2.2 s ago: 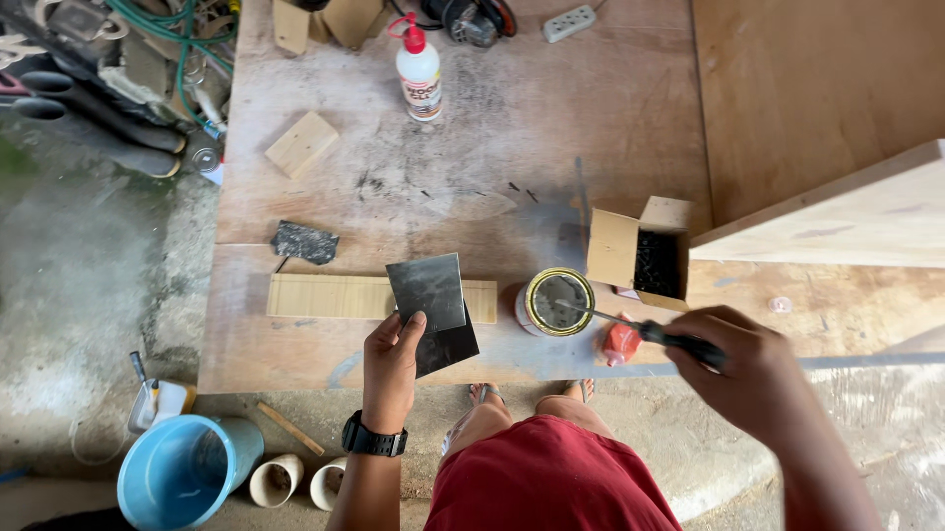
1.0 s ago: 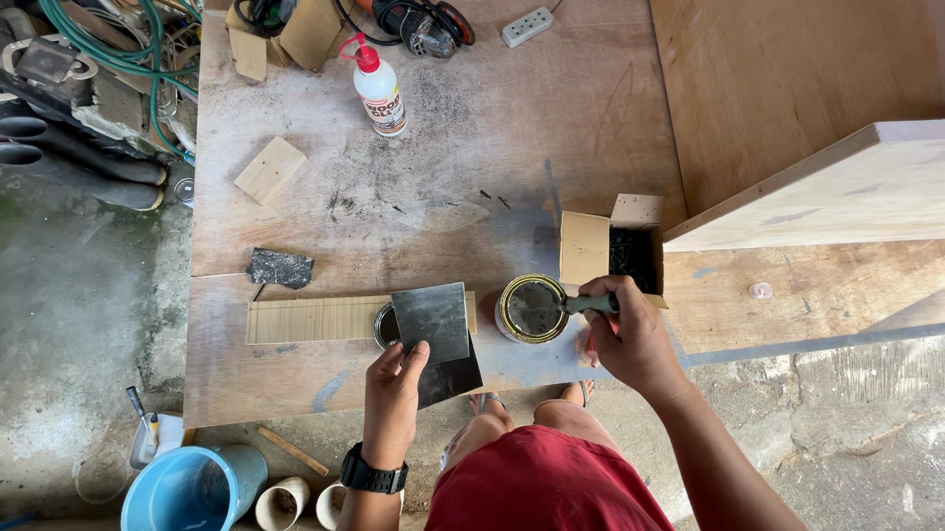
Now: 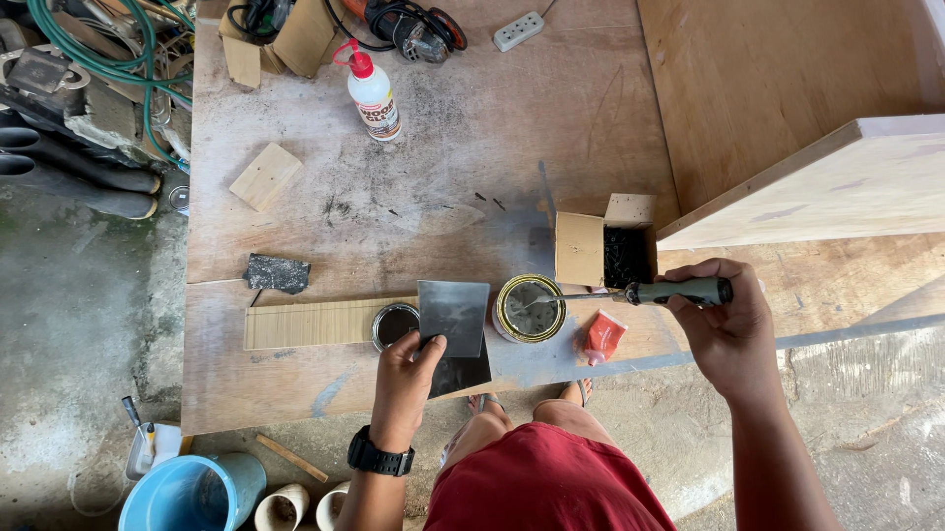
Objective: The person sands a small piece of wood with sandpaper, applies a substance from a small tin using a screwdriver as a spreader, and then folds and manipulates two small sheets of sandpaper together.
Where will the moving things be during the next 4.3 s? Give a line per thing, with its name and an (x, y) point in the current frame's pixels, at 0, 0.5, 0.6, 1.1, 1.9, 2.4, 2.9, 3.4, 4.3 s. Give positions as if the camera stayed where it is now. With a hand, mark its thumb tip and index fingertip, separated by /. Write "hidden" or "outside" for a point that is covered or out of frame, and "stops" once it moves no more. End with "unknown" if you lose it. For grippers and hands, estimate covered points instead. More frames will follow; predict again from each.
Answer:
green-handled screwdriver: (629, 294) (581, 302) (575, 303) (622, 312) (613, 296) (613, 295) (619, 290) (624, 287) (618, 315)
dark square scraper sheet: (452, 317) (451, 329) (450, 331) (438, 328) (494, 353) (497, 349) (507, 355) (510, 367) (483, 348)
dark square scraper sheet: (459, 370) (459, 379) (458, 382) (458, 375) (494, 414) (499, 407) (505, 414) (507, 425) (488, 405)
left hand: (443, 338)/(432, 363) (442, 337)/(444, 350) (441, 340)/(446, 350) (442, 344)/(443, 344) (484, 368)/(460, 388) (485, 358)/(489, 364) (494, 367)/(501, 369) (498, 377)/(484, 392) (476, 356)/(463, 377)
right hand: (675, 299)/(691, 278) (597, 307)/(611, 291) (589, 307)/(606, 294) (664, 308)/(689, 299) (675, 264)/(671, 270) (657, 270)/(670, 280) (659, 252)/(675, 268) (660, 241)/(675, 258) (659, 315)/(641, 290)

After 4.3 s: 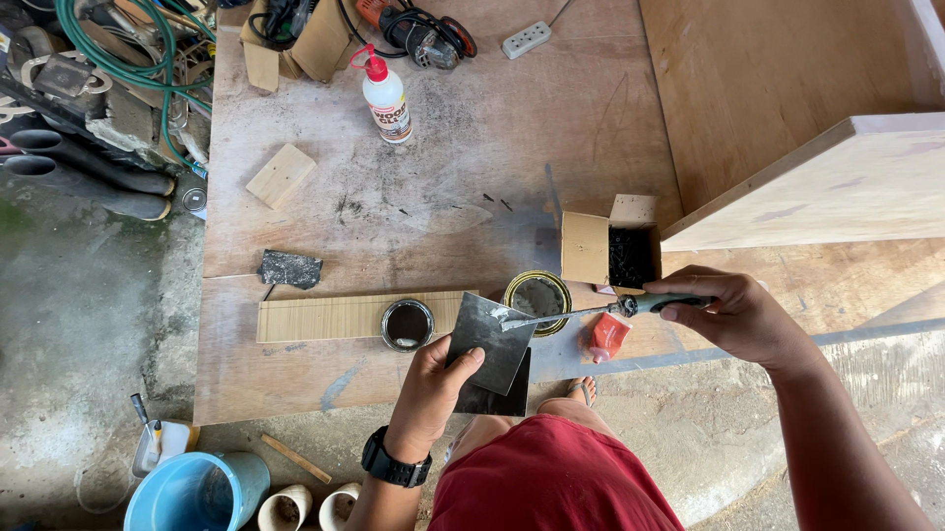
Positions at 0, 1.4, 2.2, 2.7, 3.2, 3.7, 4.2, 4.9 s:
green-handled screwdriver: (622, 307) (599, 309) (451, 326) (455, 317) stops
dark square scraper sheet: (490, 342) (449, 293) (337, 370) (382, 347) (370, 345) (409, 324) (420, 344) (482, 348)
dark square scraper sheet: (495, 398) (460, 347) (375, 399) (416, 375) (410, 379) (438, 367) (446, 386) (494, 399)
round metal tin lid: (408, 324) (408, 324) (408, 324) (410, 323) (416, 331) (540, 304) stops
left hand: (483, 351)/(471, 370) (438, 306)/(447, 289) (339, 386)/(334, 373) (379, 364)/(377, 353) (363, 358)/(370, 338) (406, 330)/(413, 317) (414, 352)/(427, 330) (470, 358)/(476, 344)
right hand: (662, 313)/(645, 289) (554, 368)/(547, 351) (466, 359)/(478, 356) (438, 331)/(436, 318) (443, 312)/(442, 302) (548, 331)/(539, 331) (535, 333)/(528, 285) (591, 343)/(623, 338)

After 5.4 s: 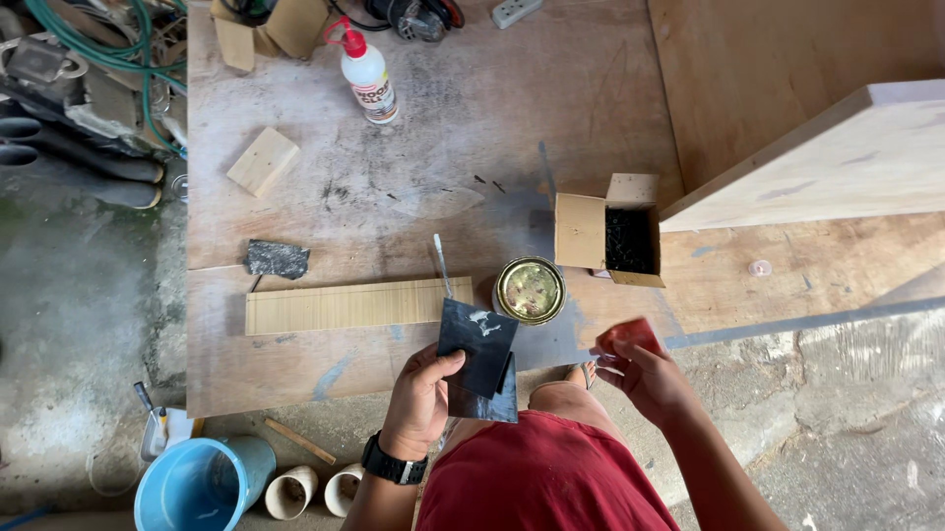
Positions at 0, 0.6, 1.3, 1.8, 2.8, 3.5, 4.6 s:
dark square scraper sheet: (475, 347) (513, 352) (520, 347) (510, 357) (513, 357) (515, 353) (515, 348)
dark square scraper sheet: (484, 398) (508, 416) (511, 415) (498, 425) (500, 426) (502, 421) (504, 413)
red squeeze tube: (631, 338) (616, 294) (609, 287) (605, 297) stops
left hand: (464, 356)/(471, 339) (497, 361)/(461, 387) (506, 353)/(471, 374) (493, 356)/(462, 384) (495, 358)/(464, 383) (497, 356)/(467, 381) (498, 349)/(470, 372)
right hand: (613, 344)/(611, 339) (604, 299)/(592, 283) (595, 290)/(585, 294) (589, 297)/(582, 296) (584, 305)/(579, 307) (585, 305)/(580, 307) (592, 304)/(586, 299)

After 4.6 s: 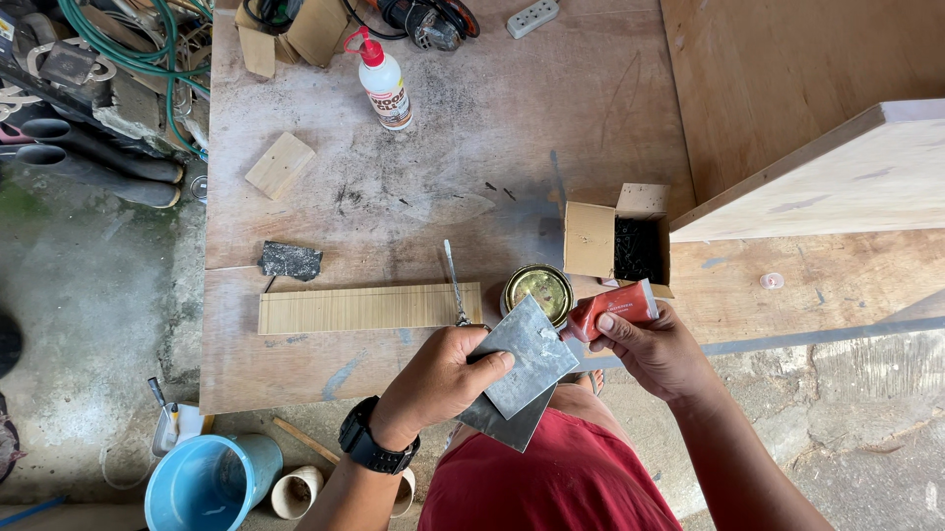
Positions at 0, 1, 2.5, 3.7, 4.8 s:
dark square scraper sheet: (523, 357) (527, 355) (520, 360) (810, 398) (775, 411)
dark square scraper sheet: (511, 422) (513, 422) (507, 409) (920, 449) (898, 448)
left hand: (506, 358)/(478, 380) (514, 357)/(468, 367) (508, 364)/(522, 356) (810, 391)/(814, 392) (804, 386)/(802, 385)
right hand: (600, 315)/(594, 310) (608, 324)/(591, 330) (627, 320)/(658, 324) (937, 443)/(932, 425) (902, 443)/(897, 425)

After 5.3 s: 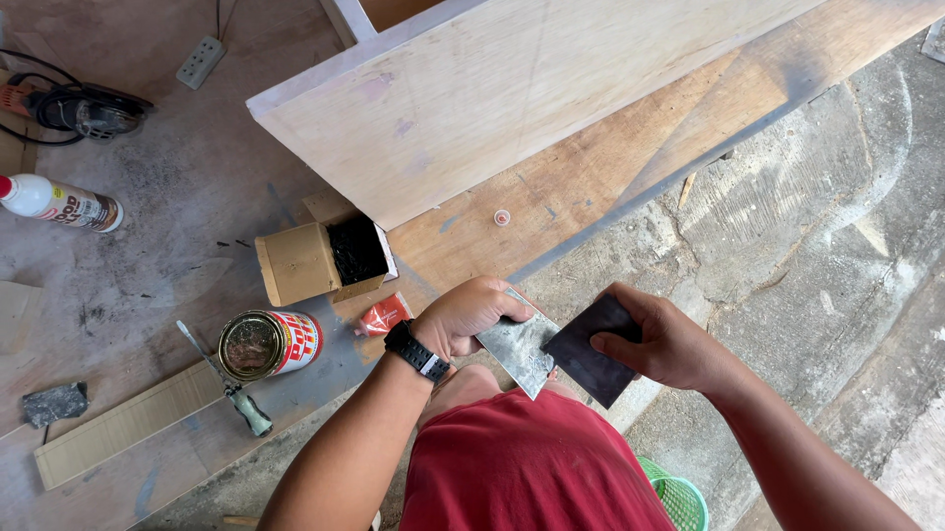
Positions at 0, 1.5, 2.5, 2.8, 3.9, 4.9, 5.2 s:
dark square scraper sheet: (520, 348) (518, 349) (533, 337) (540, 304) (621, 327) (598, 347) (589, 348)
dark square scraper sheet: (598, 350) (587, 363) (608, 368) (638, 327) (689, 343) (713, 348) (694, 357)
left hand: (532, 318)/(539, 312) (526, 322)/(532, 319) (539, 308)/(537, 306) (524, 284)/(527, 276) (605, 295)/(609, 277) (610, 325)/(616, 308) (596, 324)/(601, 310)
right hand: (597, 340)/(592, 324) (584, 350)/(586, 341) (603, 356)/(594, 345) (661, 348)/(674, 334) (684, 364)/(679, 344) (720, 345)/(714, 306) (701, 351)/(691, 311)

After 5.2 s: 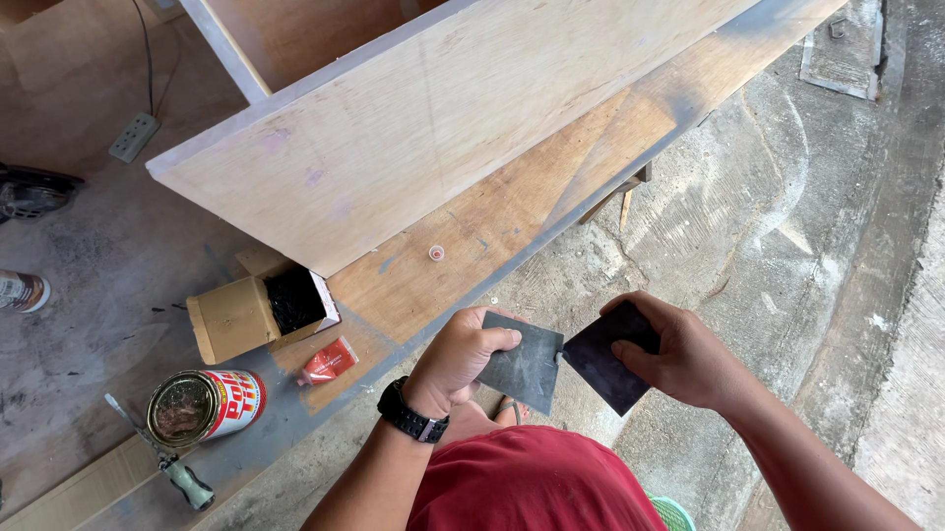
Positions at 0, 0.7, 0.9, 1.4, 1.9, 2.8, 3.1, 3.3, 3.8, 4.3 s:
dark square scraper sheet: (518, 361) (512, 365) (504, 365) (500, 367) (498, 371) (497, 361) stops
dark square scraper sheet: (614, 357) (581, 368) (575, 377) (572, 374) (572, 372) (568, 364) (574, 355) stops
left hand: (521, 337)/(526, 324) (512, 344)/(520, 332) (502, 342)/(507, 332) (495, 346)/(507, 332) (493, 350)/(503, 337) (490, 341)/(502, 328) (495, 339)/(510, 327) (498, 339)/(507, 327) stops
right hand: (619, 350)/(606, 315) (593, 377)/(577, 364) (604, 393)/(548, 380) (599, 392)/(544, 381) (603, 387)/(546, 380) (596, 379)/(545, 374) (608, 371)/(551, 368) (609, 371)/(554, 366) (596, 374)/(551, 368) (608, 371)/(553, 367)

